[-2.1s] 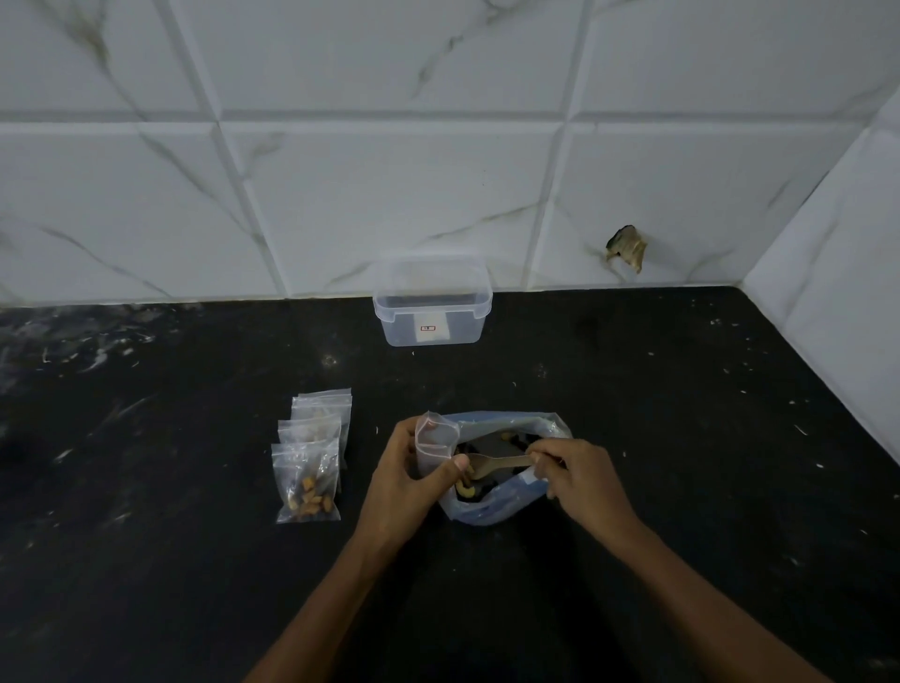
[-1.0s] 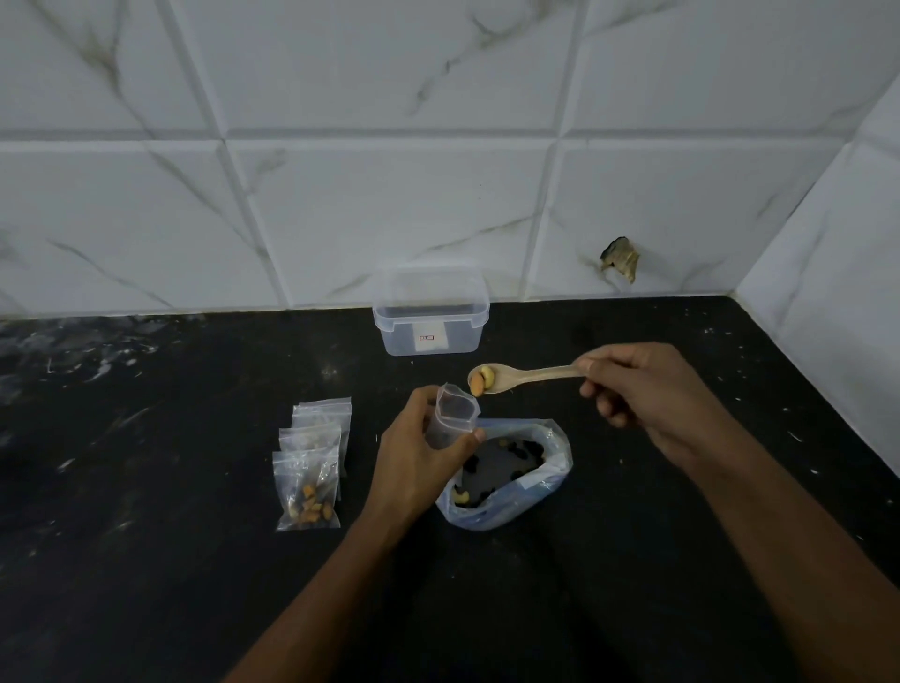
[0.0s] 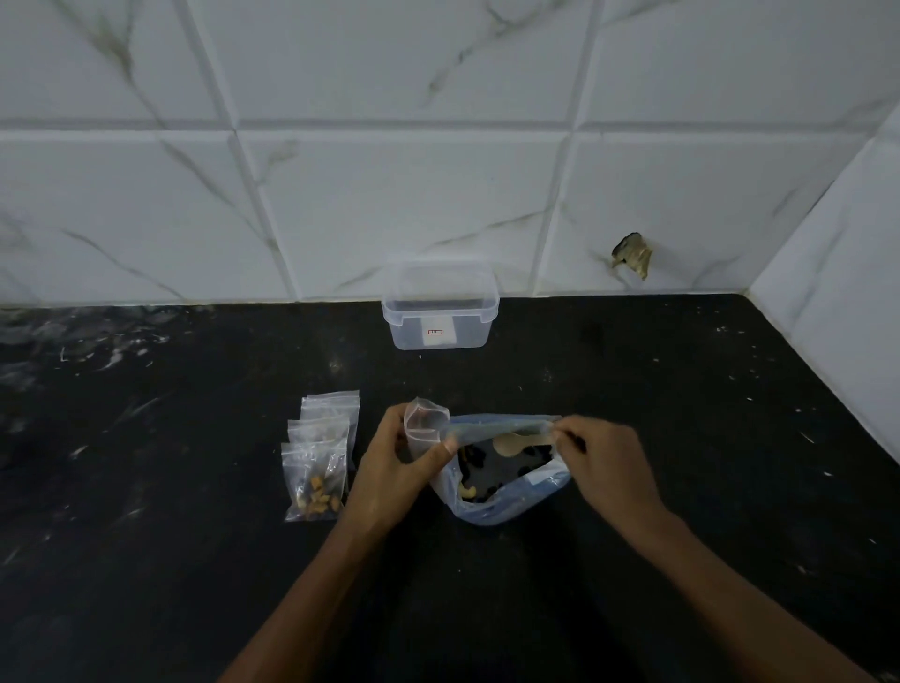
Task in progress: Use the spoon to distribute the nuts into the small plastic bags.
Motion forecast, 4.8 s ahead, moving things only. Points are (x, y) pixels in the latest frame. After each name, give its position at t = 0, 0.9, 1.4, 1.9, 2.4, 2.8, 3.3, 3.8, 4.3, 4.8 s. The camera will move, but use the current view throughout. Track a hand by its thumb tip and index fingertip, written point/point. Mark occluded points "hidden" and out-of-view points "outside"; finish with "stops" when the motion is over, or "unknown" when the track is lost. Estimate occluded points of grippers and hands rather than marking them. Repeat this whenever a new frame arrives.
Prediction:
wooden spoon: (536, 441) (520, 461) (528, 386) (517, 390) (528, 468) (508, 477) (534, 438) (517, 399) (512, 405) (533, 447)
small clear zip bag: (426, 434) (433, 438) (463, 421) (464, 416) (438, 446) (440, 446) (434, 431) (469, 425) (468, 427) (430, 440)
left hand: (454, 444)/(436, 409) (465, 446)/(446, 410) (492, 432)/(471, 392) (494, 428)/(471, 392) (468, 455)/(449, 419) (468, 457)/(452, 421) (463, 441)/(442, 407) (499, 434)/(476, 394) (497, 438)/(473, 399) (460, 447)/(442, 417)
right hand: (557, 434)/(547, 432) (560, 456)/(547, 456) (581, 374)/(563, 377) (555, 399)/(544, 398) (553, 458)/(544, 469) (540, 468)/(526, 476) (581, 437)/(568, 437) (552, 387)/(538, 394) (536, 407)/(528, 411) (546, 437)/(540, 446)

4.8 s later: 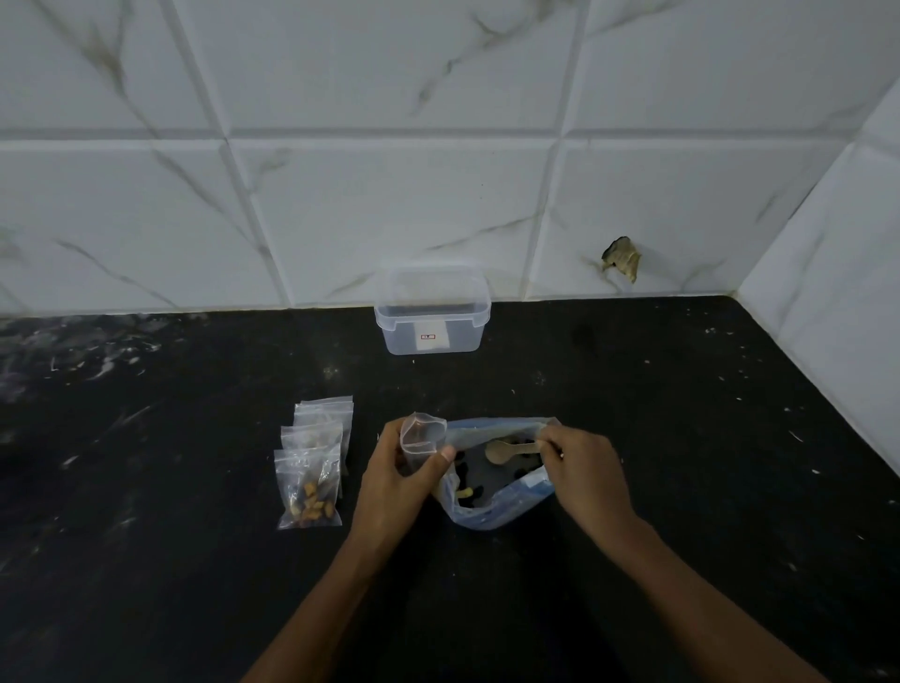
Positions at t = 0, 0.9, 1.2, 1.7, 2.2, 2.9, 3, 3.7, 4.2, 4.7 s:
wooden spoon: (526, 449) (494, 462) (505, 464) (511, 461) (510, 395) (532, 379) (541, 411) (525, 443) (516, 462) (516, 462)
small clear zip bag: (423, 444) (428, 438) (428, 439) (424, 436) (449, 423) (432, 416) (421, 419) (452, 428) (465, 436) (473, 444)
left hand: (453, 450)/(435, 420) (457, 442)/(440, 414) (454, 443)/(438, 414) (450, 441)/(434, 411) (478, 433)/(454, 398) (466, 423)/(436, 390) (455, 424)/(427, 393) (490, 444)/(455, 402) (445, 420)/(449, 399) (463, 417)/(472, 417)
right hand: (539, 440)/(533, 449) (516, 456)/(502, 461) (524, 457)/(518, 475) (549, 462)/(535, 458) (553, 384)/(535, 386) (571, 386)/(559, 372) (576, 408)/(562, 401) (498, 449)/(500, 429) (485, 419)/(474, 421) (474, 417)/(468, 418)

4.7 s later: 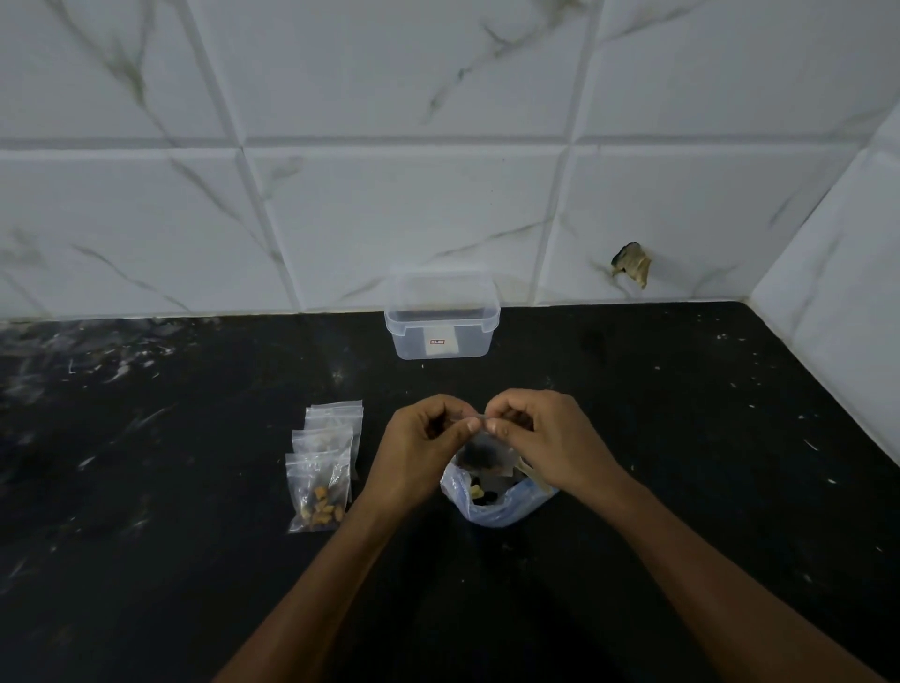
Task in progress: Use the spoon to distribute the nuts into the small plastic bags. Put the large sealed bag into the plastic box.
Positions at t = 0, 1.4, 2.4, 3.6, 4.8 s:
wooden spoon: (526, 469) (526, 469) (526, 469) (521, 463) (508, 560)
small clear zip bag: (484, 449) (368, 489) (293, 529) (312, 521) (312, 521)
left hand: (473, 423)/(483, 422) (344, 450)/(357, 457) (292, 494)/(297, 492) (397, 449)/(405, 439) (434, 454)/(444, 453)
right hand: (484, 423)/(478, 423) (414, 454)/(411, 449) (336, 491)/(337, 489) (519, 440)/(515, 443) (556, 552)/(544, 558)

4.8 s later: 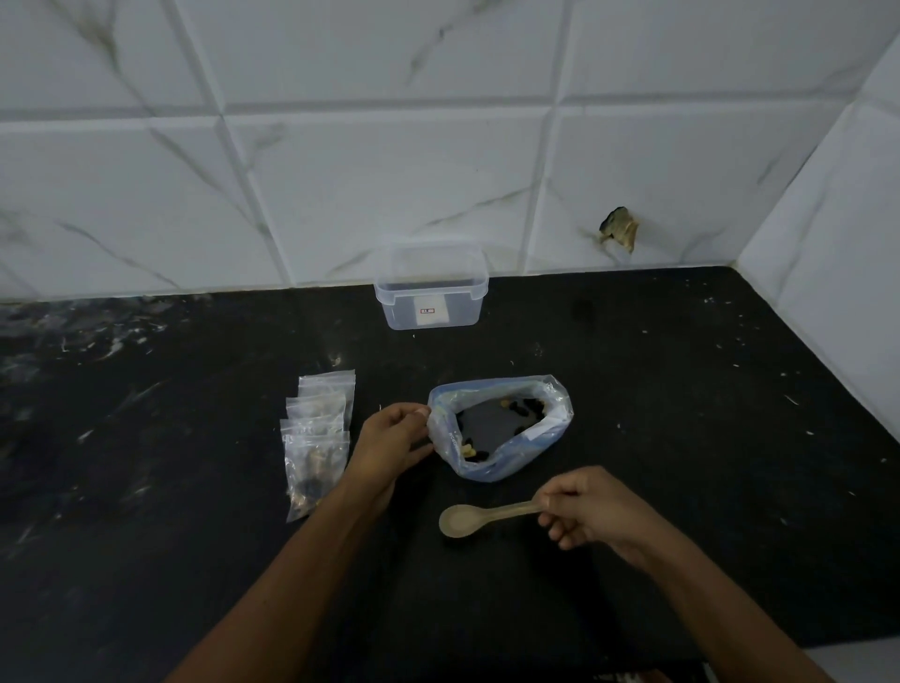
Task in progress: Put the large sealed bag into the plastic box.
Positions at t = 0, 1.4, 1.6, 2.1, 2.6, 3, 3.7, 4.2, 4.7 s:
wooden spoon: (498, 513) (494, 538) stops
large blue-zip bag of nuts: (499, 428) (495, 427) (494, 428) (495, 429) (482, 420) (492, 424) (493, 420) stops
left hand: (424, 414)/(434, 414) (427, 402)/(411, 387) (438, 402)/(418, 394) (441, 421)/(436, 402) (430, 412)/(423, 395) (426, 429)/(425, 420) (431, 405)/(432, 409) (430, 397)/(425, 402) (429, 406)/(421, 389)
right hand: (543, 502)/(532, 508) (543, 410)/(540, 407) (546, 384)/(549, 369) (551, 402)/(556, 397) (543, 395)/(534, 397) (560, 400)/(557, 396) (545, 391)/(547, 387) (550, 383)/(547, 380) (570, 409)/(569, 394)

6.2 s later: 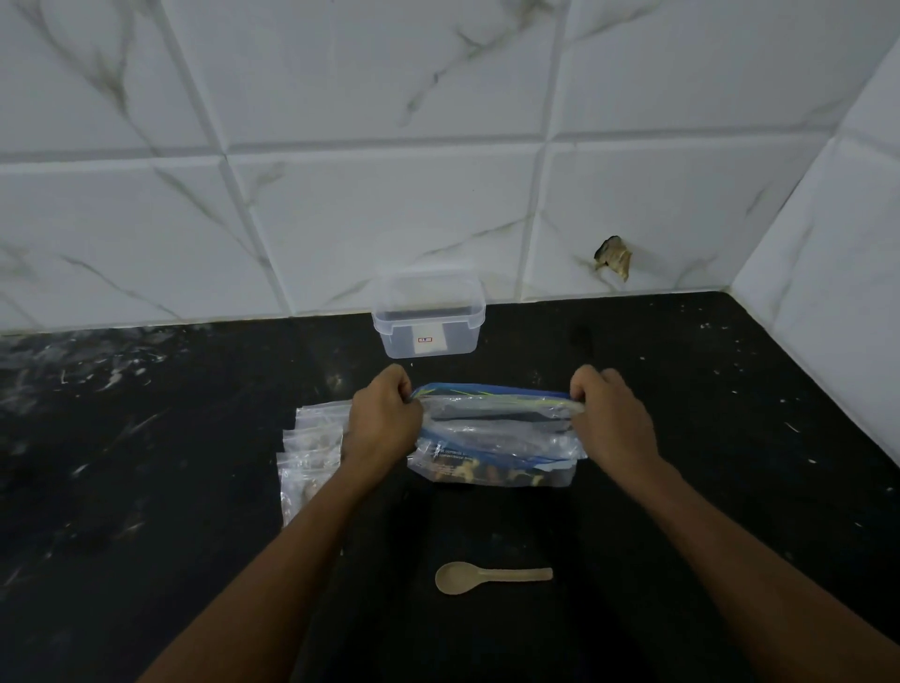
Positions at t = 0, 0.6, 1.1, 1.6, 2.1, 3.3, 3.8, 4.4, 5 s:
large blue-zip bag of nuts: (496, 438) (498, 439) (495, 432) (497, 432) (491, 441) (499, 431) (490, 418) (481, 407) (474, 403)
left hand: (408, 400)/(408, 397) (413, 404)/(404, 399) (408, 387)/(406, 407) (468, 382)/(475, 366) (529, 390)/(531, 390) (553, 356)/(560, 359) (534, 332)/(542, 319) (407, 388)/(405, 386) (394, 354)/(403, 353)
right hand: (583, 408)/(574, 401) (571, 406)/(576, 394) (560, 391)/(562, 385) (552, 411)/(545, 391) (561, 423)/(538, 394) (556, 413)/(547, 396) (551, 374)/(555, 375) (571, 363)/(574, 356) (591, 353)/(596, 348)

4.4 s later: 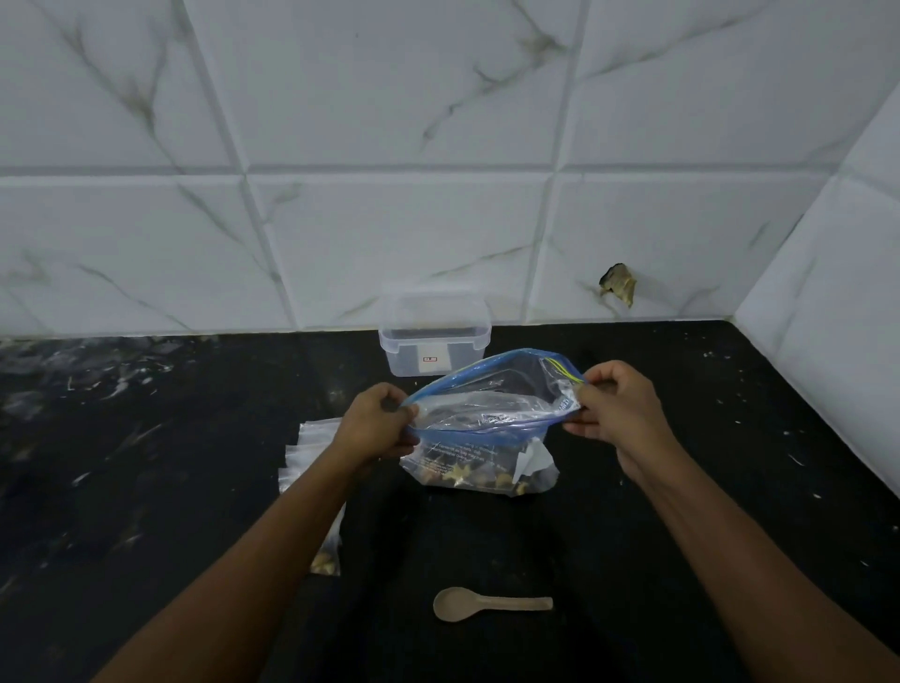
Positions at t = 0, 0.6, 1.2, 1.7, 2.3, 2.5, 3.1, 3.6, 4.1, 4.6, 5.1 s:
large blue-zip bag of nuts: (485, 430) (479, 426) (490, 412) (490, 425) (492, 429) (492, 430) (488, 432) (489, 437) (492, 431) (497, 435) (495, 415)
left hand: (412, 408)/(410, 406) (401, 374)/(410, 373) (399, 381)/(411, 387) (404, 380)/(415, 392) (416, 381)/(426, 387) (410, 384)/(420, 392) (399, 384)/(413, 392) (403, 386)/(415, 394) (392, 384)/(404, 382) (433, 352)/(442, 358) (415, 456)/(425, 455)
right hand: (576, 389)/(580, 382) (596, 380)/(602, 375) (597, 362)/(593, 360) (601, 356)/(585, 360) (591, 363)/(586, 398) (594, 382)/(584, 398) (593, 396)/(598, 399) (600, 410)/(601, 412) (624, 376)/(620, 370) (463, 396)/(464, 356) (478, 336)/(481, 342)

